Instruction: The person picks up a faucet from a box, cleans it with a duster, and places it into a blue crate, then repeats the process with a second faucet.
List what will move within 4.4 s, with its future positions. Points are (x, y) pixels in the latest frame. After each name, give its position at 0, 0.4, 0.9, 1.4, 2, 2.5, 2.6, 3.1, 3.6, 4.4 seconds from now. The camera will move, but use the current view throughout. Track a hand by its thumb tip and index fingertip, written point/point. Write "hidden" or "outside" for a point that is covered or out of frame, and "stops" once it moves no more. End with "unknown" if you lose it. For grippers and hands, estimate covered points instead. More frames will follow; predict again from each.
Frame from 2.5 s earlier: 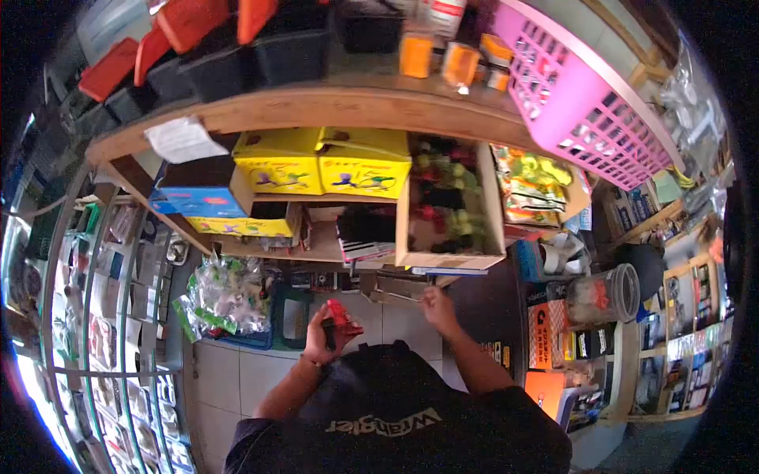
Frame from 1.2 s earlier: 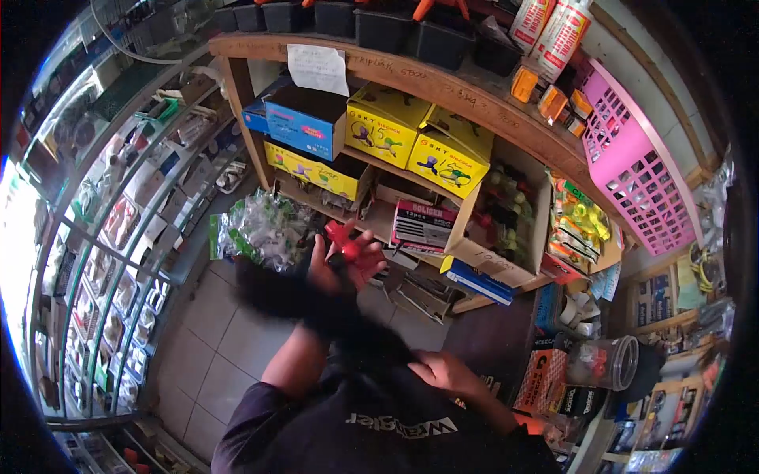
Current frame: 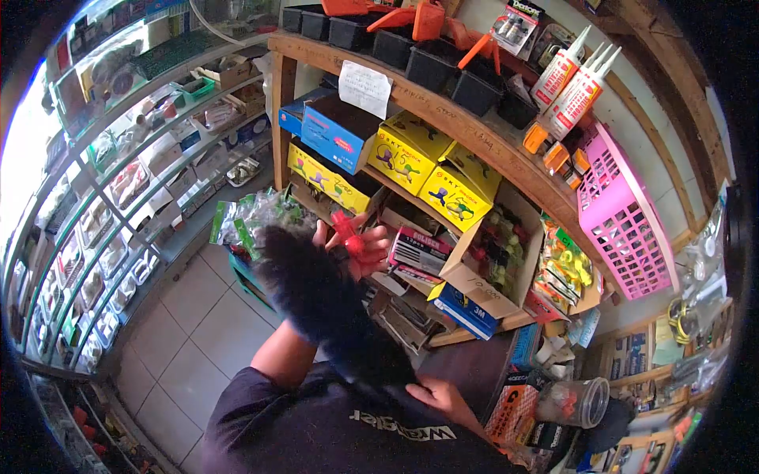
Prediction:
red plastic faucet: (349, 238) (356, 236) (366, 233) hidden hidden hidden (310, 254) (300, 254) hidden hidden
black feather duster with pink handle: (326, 306) (384, 274) (336, 293) (312, 262) (307, 268) (289, 273) (328, 257) (262, 286) (284, 258) (263, 277)
left hand: (320, 222)/(366, 215) (335, 217)/(379, 219) (351, 206)/(391, 217) (305, 200)/(352, 204) (275, 206)/(320, 208) (290, 222)/(312, 216) (297, 225)/(318, 235) (275, 221)/(311, 221) (277, 212)/(308, 213) (247, 216)/(276, 208)
right hand: (411, 385)/(414, 387) (422, 378)/(423, 391) (406, 383)/(410, 396) (371, 376)/(374, 390) (364, 375)/(370, 393) (361, 367)/(367, 387) (368, 360)/(371, 379) (348, 366)/(358, 382) (349, 349)/(356, 363) (337, 362)/(351, 379)

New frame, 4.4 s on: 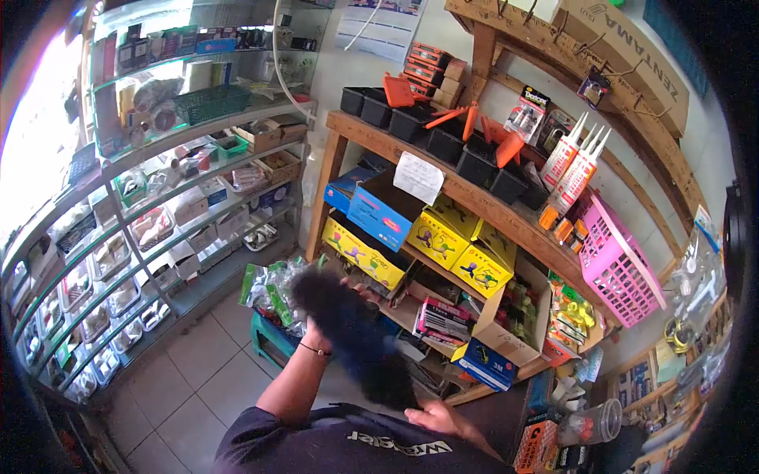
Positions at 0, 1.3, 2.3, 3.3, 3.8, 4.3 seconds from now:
red plastic faucet: hidden (350, 315) (336, 316) (345, 311) (365, 322) (382, 331)
black feather duster with pink handle: (356, 338) (406, 329) (347, 368) (393, 323) (431, 323) (457, 309)
left hand: (322, 284)/(348, 278) (322, 287)/(358, 283) (322, 295)/(354, 295) (324, 297)/(343, 293) (375, 289)/(398, 290) (376, 314)/(386, 315)
right hand: (409, 408)/(419, 422) (424, 416)/(429, 429) (404, 421)/(407, 429) (421, 399)/(416, 403) (463, 380)/(456, 380) (471, 363)/(473, 367)

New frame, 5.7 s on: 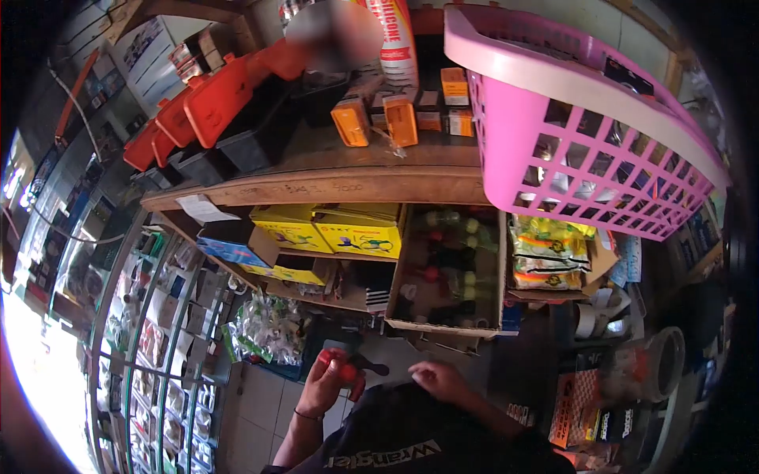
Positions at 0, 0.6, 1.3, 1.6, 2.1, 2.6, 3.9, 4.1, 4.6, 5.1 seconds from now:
red plastic faucet: (347, 372) (409, 369) (414, 353) (434, 306) (435, 277) (425, 284) hidden hidden hidden hidden
left hand: (333, 361)/(344, 356) (394, 378)/(390, 364) (393, 360)/(397, 345) (371, 354)/(389, 343) (373, 368)/(373, 352) (394, 366)/(391, 345) (314, 367)/(322, 381) (275, 378)/(284, 391) (229, 390)/(234, 395) (239, 391)/(244, 394)
right hand: (418, 376)/(416, 366) (426, 367)/(418, 357) (414, 373)/(420, 340) (438, 326)/(441, 295) (438, 289)/(436, 273) (433, 292)/(426, 275) (331, 383)/(334, 381) (289, 382)/(301, 383) (248, 399)/(257, 400) (289, 348)/(299, 348)

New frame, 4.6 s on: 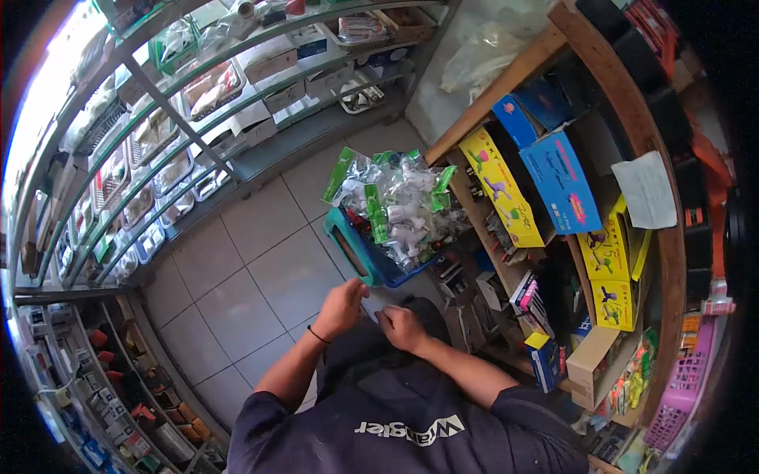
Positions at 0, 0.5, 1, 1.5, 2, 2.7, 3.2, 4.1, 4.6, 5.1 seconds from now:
black feather duster with pink handle: (559, 282) (559, 282) (559, 282) (559, 282) (559, 282) (553, 293) (474, 381) (494, 375) (464, 388) (507, 391)
yellow-green plastic faucet: hidden hidden (436, 255) (475, 337) (462, 377) (492, 437) (484, 411) (466, 355) hidden hidden
left hand: (365, 288)/(363, 295) (361, 285)/(358, 289) (360, 290)/(355, 289) (476, 325)/(486, 338) (467, 375)/(474, 369) (493, 436)/(501, 422) (473, 371)/(487, 361) (463, 349)/(478, 343) (466, 380)/(489, 370) (491, 383)/(509, 372)
right hand: (380, 312)/(387, 318) (426, 259)/(432, 266) (445, 244)/(454, 251) (482, 342)/(474, 339) (545, 364)/(549, 362) (544, 357)/(547, 348) (470, 429)/(463, 430) (483, 432)/(480, 420) (471, 442)/(466, 436) (501, 447)/(497, 438)

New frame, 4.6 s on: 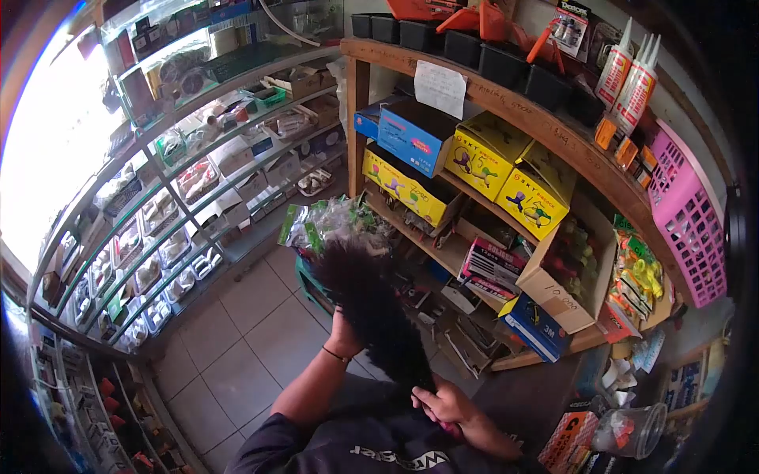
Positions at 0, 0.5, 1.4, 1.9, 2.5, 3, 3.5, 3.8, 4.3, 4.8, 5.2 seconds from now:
black feather duster with pink handle: (374, 314) (419, 304) (369, 315) (284, 281) (290, 248) (264, 267) (289, 239) (254, 268) (301, 232) (361, 222) (464, 241)
yellow-green plastic faucet: hidden hidden (378, 268) (284, 230) (275, 193) (265, 212) (239, 219) (244, 210) (247, 227) (311, 238) (418, 162)
left hand: (354, 287)/(381, 281) (377, 281)/(398, 273) (352, 277)/(371, 256) (268, 224)/(291, 209) (254, 206)/(278, 194) (246, 208)/(271, 190) (228, 212)/(250, 195) (224, 211)/(249, 191) (225, 215)/(248, 197) (297, 224)/(306, 219) (402, 156)/(436, 154)
right hand: (417, 389)/(414, 388) (458, 386)/(451, 378) (437, 391)/(435, 399) (341, 339)/(348, 350) (318, 311)/(322, 323) (325, 319)/(331, 333) (309, 305)/(310, 316) (306, 316)/(306, 319) (309, 310)/(311, 320) (378, 301)/(377, 299) (456, 344)/(451, 358)

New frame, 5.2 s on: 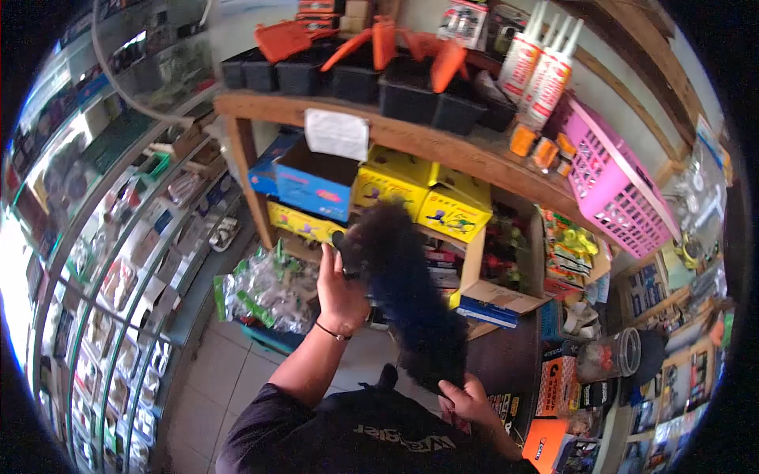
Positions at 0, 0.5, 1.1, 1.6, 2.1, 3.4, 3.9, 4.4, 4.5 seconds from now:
black feather duster with pink handle: (407, 294) (439, 280) (455, 274) (485, 269) (510, 265) (481, 317) (458, 327) (407, 309) (415, 293)
yellow-green plastic faucet: (344, 246) hidden hidden hidden (504, 223) (525, 274) (423, 314) (318, 327) (297, 329)
left hand: (326, 247)/(358, 229) (459, 243)/(481, 236) (486, 231)/(489, 212) (496, 231)/(500, 219) (515, 229)/(517, 209) (513, 267)/(508, 246) (423, 318)/(429, 291) (303, 320)/(307, 302) (285, 324)/(288, 310)
right hand: (436, 385)/(435, 394) (471, 365)/(468, 360) (498, 352)/(495, 347) (511, 344)/(504, 347) (520, 353)/(513, 361) (540, 385)/(533, 380) (491, 408)/(480, 410) (449, 349)/(453, 347) (451, 325)/(456, 322)

